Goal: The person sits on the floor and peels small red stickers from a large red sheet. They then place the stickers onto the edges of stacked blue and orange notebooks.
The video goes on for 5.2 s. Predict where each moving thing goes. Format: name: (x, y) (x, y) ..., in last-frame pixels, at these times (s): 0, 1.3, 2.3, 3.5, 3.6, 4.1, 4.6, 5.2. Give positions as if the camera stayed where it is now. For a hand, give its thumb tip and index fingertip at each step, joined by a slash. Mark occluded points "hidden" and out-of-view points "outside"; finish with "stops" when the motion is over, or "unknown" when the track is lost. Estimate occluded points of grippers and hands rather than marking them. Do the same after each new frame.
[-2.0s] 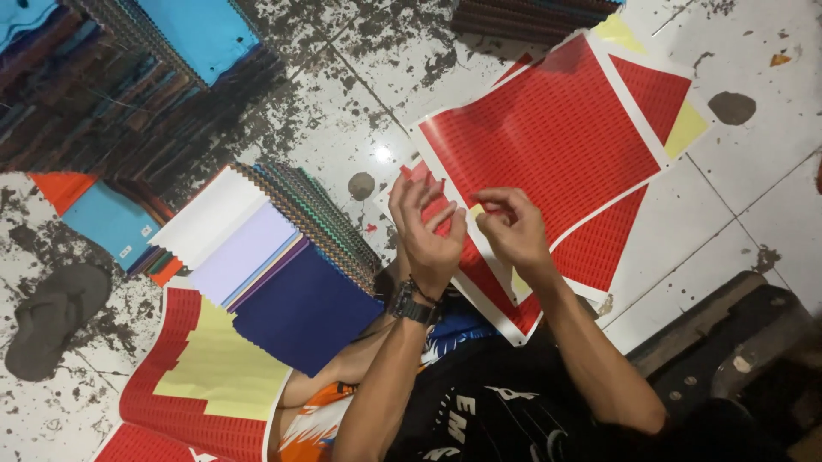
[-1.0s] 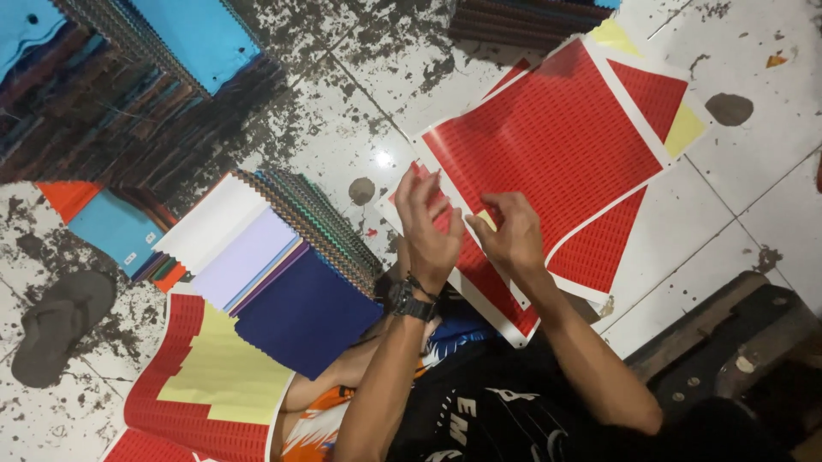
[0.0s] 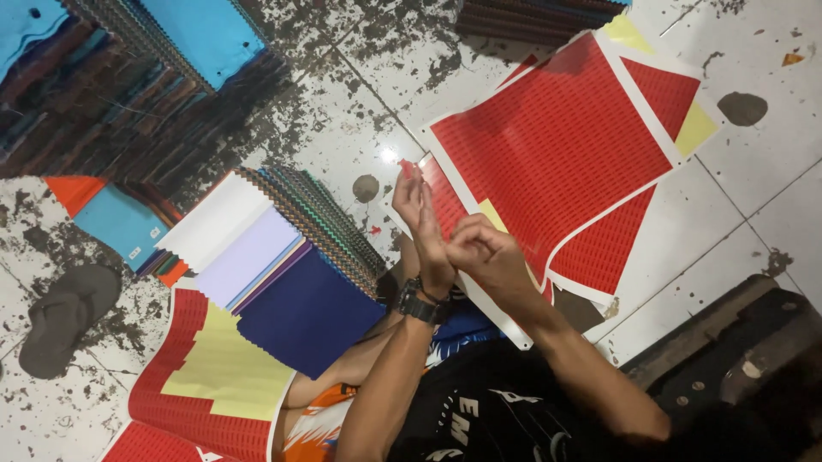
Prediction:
multicolored fabric swatch book: (270, 273) (270, 273) (270, 273) (270, 273) (270, 273) (286, 278) (283, 285) (283, 285)
small red sticker: hidden hidden (169, 339) (192, 229) (193, 228) (192, 234) hidden hidden
small red sticker: hidden hidden hidden hidden hidden hidden (177, 277) (190, 246)
left hand: (433, 210)/(410, 173) (412, 206)/(392, 170) (81, 399)/(171, 348) (190, 267)/(195, 243) (191, 265)/(195, 242) (161, 282)/(157, 247) (176, 294)/(140, 243) (167, 291)/(170, 255)
right hand: (444, 253)/(451, 242) (458, 267)/(469, 258) (201, 308)/(197, 305) (213, 233)/(225, 221) (216, 228)/(224, 217) (209, 224)/(213, 220) (198, 278)/(188, 262) (209, 249)/(218, 243)

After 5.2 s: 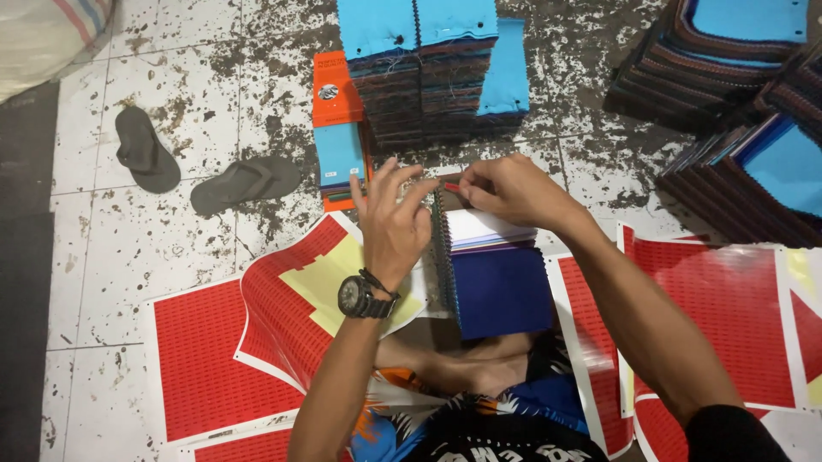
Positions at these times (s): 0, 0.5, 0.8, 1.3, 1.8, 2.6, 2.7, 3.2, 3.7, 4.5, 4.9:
left hand: (414, 204)/(434, 184) (429, 199)/(449, 193) (408, 203)/(427, 177) (413, 204)/(430, 168) (410, 194)/(436, 181) (404, 195)/(425, 168) (405, 194)/(411, 157) (418, 194)/(430, 161) (415, 197)/(445, 191) (415, 188)/(426, 159) (450, 157)/(471, 131)
right hand: (466, 197)/(465, 198) (470, 183)/(471, 162) (470, 177)/(473, 180) (460, 196)/(455, 186) (464, 190)/(462, 191) (470, 176)/(476, 178) (476, 181)/(483, 188) (464, 196)/(460, 196) (467, 188)/(465, 187) (465, 184)/(480, 189) (455, 220)/(451, 213)

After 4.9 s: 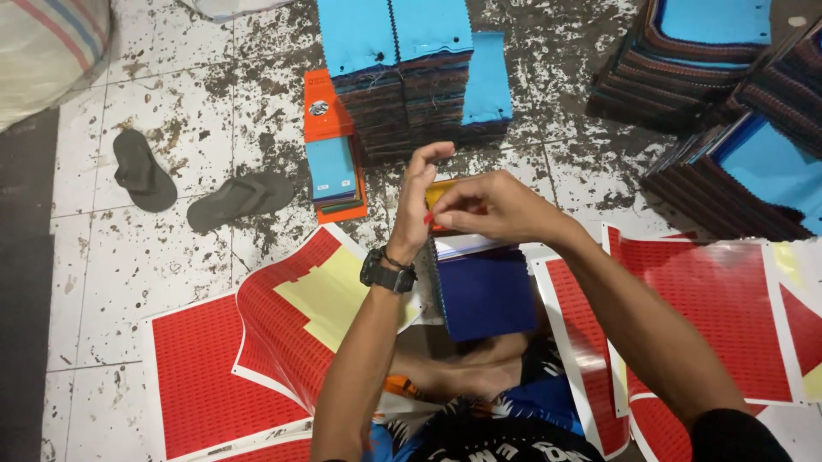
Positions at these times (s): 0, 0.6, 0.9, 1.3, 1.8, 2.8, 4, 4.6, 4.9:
small red sticker: (429, 219) (439, 193) (436, 193) (439, 196) hidden hidden hidden hidden hidden
left hand: (431, 166)/(451, 141) (397, 189)/(409, 183) (414, 201)/(426, 199) (413, 199)/(429, 198) (411, 173)/(425, 152) (407, 203)/(420, 198) (424, 206)/(440, 202) stops
right hand: (437, 227)/(434, 221) (451, 195)/(448, 198) (445, 200)/(446, 201) (453, 194)/(451, 185) (460, 225)/(470, 223) (446, 199)/(444, 203) (487, 255)/(470, 222) (470, 244)/(444, 189) (471, 221)/(450, 187)

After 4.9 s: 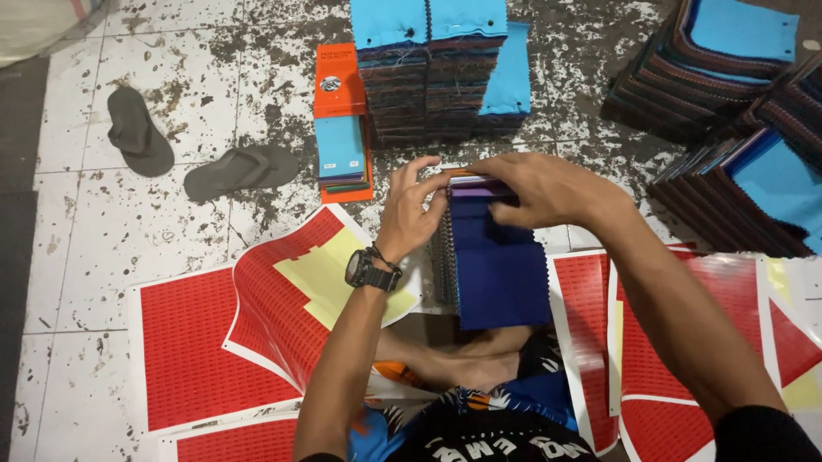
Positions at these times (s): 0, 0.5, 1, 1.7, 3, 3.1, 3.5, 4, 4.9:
large red sticker sheet: (691, 327) (691, 327) (691, 327) hidden (713, 313) (716, 314) (726, 316) (719, 314) (709, 319)
left hand: (439, 195)/(453, 184) (440, 193)/(452, 185) (442, 194)/(454, 183) (440, 191)/(458, 186) (627, 310)/(647, 286) (622, 317)/(637, 291) (607, 336)/(620, 304) (616, 320)/(618, 308) (608, 323)/(624, 279)
right hand: (493, 209)/(472, 174) (501, 226)/(474, 174) (503, 208)/(497, 190) (503, 328)/(503, 300) (603, 315)/(616, 305) (605, 320)/(618, 310) (614, 319)/(619, 315) (607, 318)/(618, 311) (605, 311)/(615, 307)

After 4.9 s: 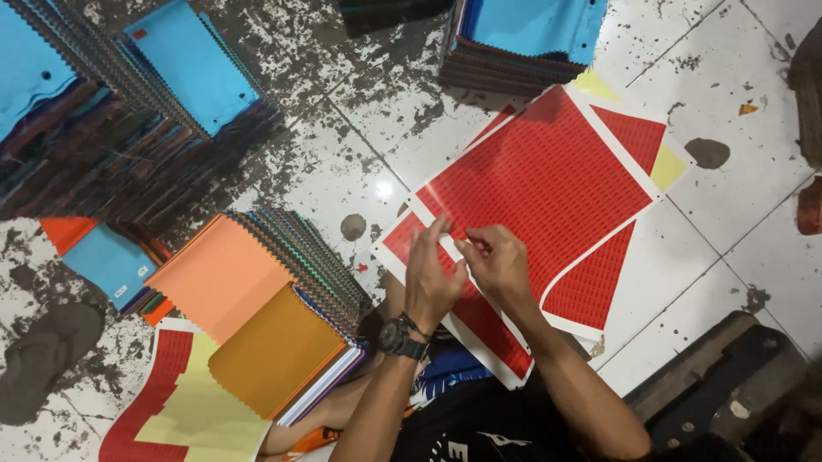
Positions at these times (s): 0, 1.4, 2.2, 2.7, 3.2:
left hand: (463, 259)/(445, 214) (459, 254)/(434, 209) (458, 249)/(411, 200) (445, 239)/(417, 198) (445, 248)/(419, 194)
right hand: (459, 245)/(467, 232) (456, 251)/(460, 242) (474, 262)/(460, 249) (449, 245)/(461, 226) (449, 241)/(451, 236)

